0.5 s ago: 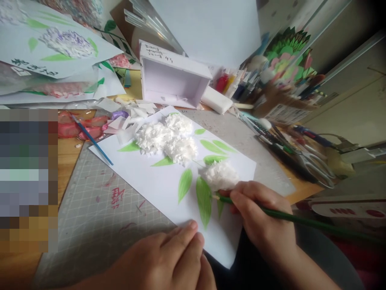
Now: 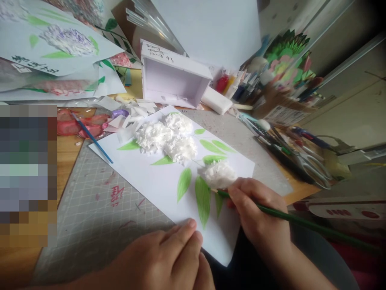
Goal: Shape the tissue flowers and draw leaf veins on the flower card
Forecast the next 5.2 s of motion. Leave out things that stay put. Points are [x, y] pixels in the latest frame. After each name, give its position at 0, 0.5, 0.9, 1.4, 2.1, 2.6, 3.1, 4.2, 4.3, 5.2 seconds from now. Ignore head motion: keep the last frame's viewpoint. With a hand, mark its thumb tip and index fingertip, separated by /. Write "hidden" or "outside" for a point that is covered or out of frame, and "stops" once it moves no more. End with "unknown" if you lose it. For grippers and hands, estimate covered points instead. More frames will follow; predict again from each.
green colored pencil: [293, 218] [288, 215] [281, 208] [277, 212] [280, 224] [285, 225] [285, 226] [280, 218] [284, 213] outside
white flower card with tissue flowers and green leaves: [177, 172] [177, 172] [177, 172] [177, 172] [177, 172] [177, 172] [177, 172] [177, 172] [177, 172] [190, 170]
left hand: [195, 253]/[204, 255] [191, 251]/[201, 260] outside/[206, 266] outside/[204, 272] outside/[202, 273] outside/[201, 271] outside/[203, 266] [195, 289]/[206, 268] outside/[204, 273] [221, 273]/[210, 260]
right hand: [233, 189]/[237, 211] [231, 192]/[235, 212] [233, 196]/[237, 215] [233, 203]/[242, 227] [230, 216]/[239, 243] [230, 214]/[241, 244] [231, 216]/[241, 246] [231, 198]/[239, 221] [235, 200]/[245, 225] [384, 269]/[343, 233]

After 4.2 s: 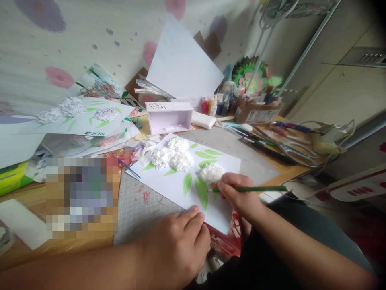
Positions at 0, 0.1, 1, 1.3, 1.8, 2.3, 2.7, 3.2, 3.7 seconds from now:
green colored pencil: [250, 189] [250, 185] [355, 226] [335, 231] [276, 201] [288, 219] [285, 220] [194, 133] [210, 126]
white flower card with tissue flowers and green leaves: [188, 172] [188, 172] [190, 174] [194, 188] [204, 205] [217, 177] [204, 178] [205, 178] [214, 177]
left hand: [202, 243]/[208, 230] [206, 241]/[207, 233] [217, 230]/[209, 225] [207, 278]/[202, 265] outside [194, 231]/[191, 225] [150, 207]/[165, 211] [171, 174]/[174, 175] [179, 178]/[177, 180]
right hand: [218, 185]/[225, 197] [220, 184]/[228, 198] [312, 203]/[298, 191] [290, 213]/[277, 201] [261, 205]/[252, 204] [280, 218]/[265, 215] [256, 212]/[249, 210] [189, 133]/[188, 130] [204, 120]/[205, 116]

